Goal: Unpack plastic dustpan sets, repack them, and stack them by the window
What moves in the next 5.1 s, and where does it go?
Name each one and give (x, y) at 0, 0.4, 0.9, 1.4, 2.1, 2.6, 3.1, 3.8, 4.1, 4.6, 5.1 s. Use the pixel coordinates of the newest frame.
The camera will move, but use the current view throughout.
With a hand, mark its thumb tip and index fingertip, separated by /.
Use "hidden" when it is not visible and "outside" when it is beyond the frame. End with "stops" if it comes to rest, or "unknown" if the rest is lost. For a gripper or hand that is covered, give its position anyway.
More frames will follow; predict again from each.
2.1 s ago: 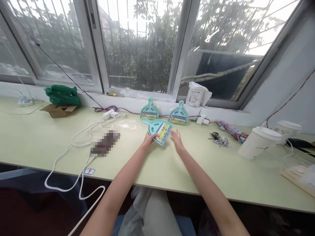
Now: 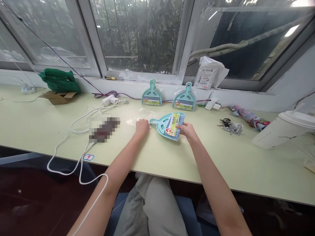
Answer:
teal dustpan and brush set: (169, 125) (172, 125) (172, 122) (172, 114) (173, 113) (175, 111) (174, 111) (165, 116) (165, 115) (168, 120) (164, 120)
clear plastic bag: (138, 119) (138, 119) (145, 113) (150, 101) (158, 104) (169, 104) (175, 109) (167, 116) (168, 116) (172, 121) (166, 120)
left hand: (147, 124)/(148, 126) (145, 124)/(147, 125) (150, 117)/(153, 117) (156, 112)/(139, 103) (167, 117)/(168, 115) (167, 116)/(166, 111) (169, 121)/(168, 119) (159, 121)/(159, 120) (160, 121)/(159, 120) (164, 123)/(163, 123) (158, 123)/(159, 122)
right hand: (176, 126)/(176, 124) (178, 126)/(178, 124) (174, 125)/(176, 123) (176, 120)/(177, 118) (177, 119)/(178, 118) (178, 118)/(180, 117) (175, 118)/(177, 118) (176, 123)/(175, 124) (177, 123)/(177, 124) (178, 122)/(178, 116) (173, 127)/(172, 126)

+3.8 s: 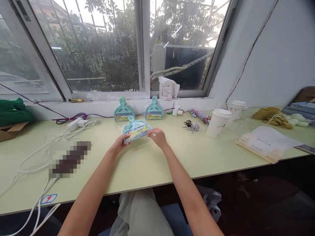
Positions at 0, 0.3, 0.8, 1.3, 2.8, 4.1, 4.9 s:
teal dustpan and brush set: (136, 130) (136, 129) (139, 133) (137, 134) (142, 129) (121, 113) (123, 112)
clear plastic bag: (135, 130) (136, 130) (139, 134) (136, 134) (142, 129) (122, 114) (123, 112)
left hand: (131, 136)/(132, 135) (132, 135)/(132, 135) (136, 137)/(135, 137) (131, 138)/(133, 136) (134, 135)/(136, 135) (116, 120)/(113, 117) (118, 120)/(115, 119)
right hand: (146, 134)/(146, 135) (147, 134)/(148, 135) (148, 133)/(148, 128) (146, 138)/(145, 137) (151, 134)/(156, 132) (134, 118)/(134, 116) (134, 118)/(133, 115)

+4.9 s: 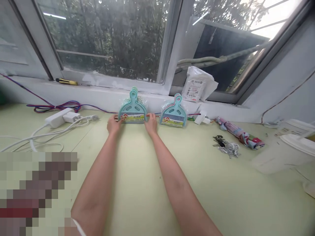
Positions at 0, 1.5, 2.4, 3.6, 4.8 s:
light blue dustpan: (174, 113) (147, 133) (139, 141) (141, 141) (147, 138)
small blue hand brush: (174, 112) (147, 131) (139, 138) (141, 138) (145, 136)
colorful paper label: (173, 122) (147, 142) (140, 150) (142, 149) (152, 153)
clear plastic bag: (174, 114) (148, 135) (140, 142) (141, 142) (152, 147)
packaged pink dustpan set: hidden (180, 117) (174, 112) (175, 110) (179, 114)
left hand: (124, 119)/(120, 117) (146, 142)/(141, 138) (133, 141)/(133, 142) (132, 140)/(133, 142) (147, 152)/(146, 145)
right hand: (146, 120)/(146, 115) (177, 130)/(173, 127) (173, 119)/(175, 111) (173, 122)/(165, 119) (161, 157)/(157, 156)

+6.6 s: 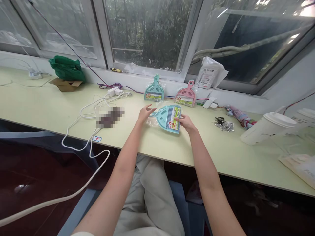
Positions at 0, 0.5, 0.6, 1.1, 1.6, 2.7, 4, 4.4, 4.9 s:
light blue dustpan: (167, 118) (185, 112) (186, 114) (168, 114) (167, 117) (162, 120) stops
small blue hand brush: (167, 117) (184, 111) (186, 112) (167, 114) (166, 117) (189, 125) (184, 128) stops
colorful paper label: (175, 119) (191, 115) (192, 117) (175, 115) (222, 132) stops
clear plastic bag: (154, 117) (136, 103) (121, 96) (126, 105) stops
left hand: (156, 109)/(154, 108) (129, 103)/(132, 104) (130, 103)/(132, 105) (162, 112)/(162, 112) (161, 111)/(161, 114) (152, 111)/(153, 111) stops
right hand: (173, 119)/(174, 115) (187, 116)/(190, 116) (188, 117)/(191, 116) (174, 114)/(175, 115) (201, 111)/(193, 116) (196, 117)/(194, 120) (182, 122)/(186, 122) stops

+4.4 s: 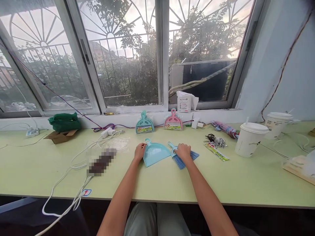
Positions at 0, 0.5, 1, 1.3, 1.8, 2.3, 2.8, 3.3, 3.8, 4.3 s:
light blue dustpan: (156, 153) (156, 153) (163, 157) (172, 155) (169, 154) (169, 154) (169, 152) (155, 144) stops
small blue hand brush: (180, 155) (180, 155) (173, 159) (172, 155) (169, 154) (169, 154) (167, 151) (155, 143) stops
colorful paper label: (217, 152) (217, 152) (217, 152) (217, 152) (217, 152) (217, 152) (217, 152) (218, 152) (174, 144) (171, 144)
left hand: (145, 145)/(147, 146) (145, 145)/(147, 146) (158, 151)/(157, 149) (159, 154)/(162, 149) (158, 154)/(161, 154) (157, 153)/(162, 153) (158, 145)/(158, 141) (153, 145)/(151, 142) stops
right hand: (176, 150)/(179, 148) (176, 150)/(178, 149) (169, 150)/(171, 150) (166, 151)/(167, 150) (162, 153)/(163, 152) (162, 153)/(163, 152) (163, 146)/(165, 145) (195, 142)/(200, 141) (173, 147)/(174, 144) (170, 143)/(170, 144)

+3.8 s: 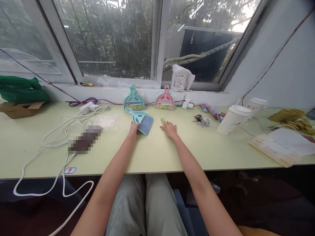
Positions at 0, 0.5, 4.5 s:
colorful paper label: (164, 123) (161, 122) (146, 123)
right hand: (162, 126)/(163, 123) (161, 121)/(160, 122) (136, 219)/(126, 205)

